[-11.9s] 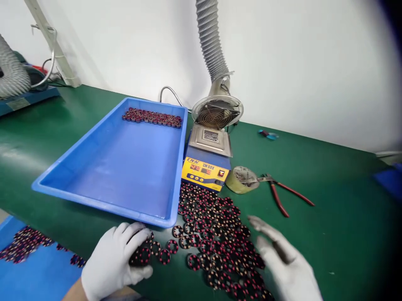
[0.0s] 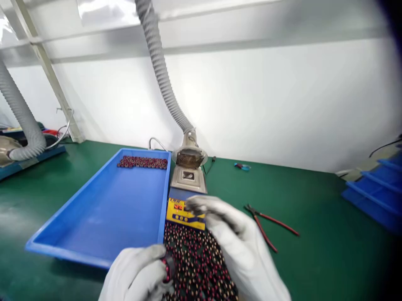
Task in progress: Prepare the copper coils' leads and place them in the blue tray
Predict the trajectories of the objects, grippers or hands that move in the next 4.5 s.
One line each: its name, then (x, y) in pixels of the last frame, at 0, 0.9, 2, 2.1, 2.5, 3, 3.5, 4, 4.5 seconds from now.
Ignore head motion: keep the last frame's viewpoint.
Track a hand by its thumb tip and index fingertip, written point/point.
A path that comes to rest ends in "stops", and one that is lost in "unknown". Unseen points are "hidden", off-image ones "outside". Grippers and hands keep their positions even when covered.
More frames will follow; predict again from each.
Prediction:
round copper coil: (168, 268) (187, 210) (174, 203) stops
left hand: (159, 283)/(162, 271) (184, 215)/(186, 200) (164, 201)/(170, 200) (158, 194)/(161, 191) (155, 192)/(158, 195) (174, 204)/(177, 202) (169, 204)/(170, 202) (162, 202)/(165, 205) (148, 192)/(151, 187)
right hand: (208, 219)/(198, 207) (186, 222)/(190, 201) (179, 202)/(175, 197) (180, 201)/(174, 197) (177, 199)/(173, 197) (180, 200)/(173, 195) (181, 198)/(178, 196) (176, 206)/(179, 197) (178, 207)/(180, 208)

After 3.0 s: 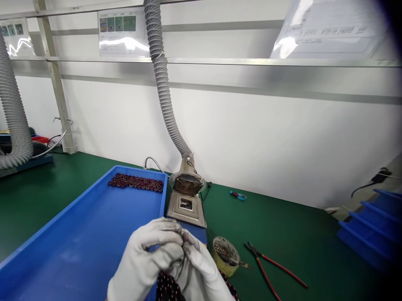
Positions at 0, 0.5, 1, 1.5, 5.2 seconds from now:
round copper coil: (180, 247) (183, 249) (182, 246) (180, 248) (208, 217)
left hand: (178, 247)/(182, 245) (173, 247)/(175, 246) (166, 244)/(171, 251) (152, 231)/(153, 222) unknown
right hand: (186, 243)/(176, 233) (185, 238)/(180, 233) (180, 248)/(182, 235) (182, 250)/(186, 254) (210, 223)/(206, 213)

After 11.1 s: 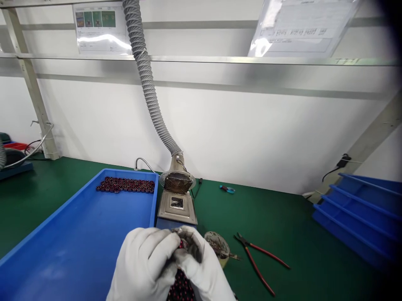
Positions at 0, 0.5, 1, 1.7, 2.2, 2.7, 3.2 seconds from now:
round copper coil: (180, 247) (183, 244) (180, 247) (175, 255) (177, 258) (177, 261) (178, 262)
left hand: (173, 251)/(176, 239) (174, 255)/(179, 239) (173, 261)/(172, 230) (165, 258)/(170, 259) (168, 263)/(172, 256) (165, 267)/(173, 261) (162, 265)/(166, 254)
right hand: (179, 246)/(178, 232) (177, 249)/(178, 235) (191, 242)/(177, 231) (173, 236)/(171, 239) (177, 240)/(172, 238) (176, 237)/(174, 236) (180, 238)/(172, 242)

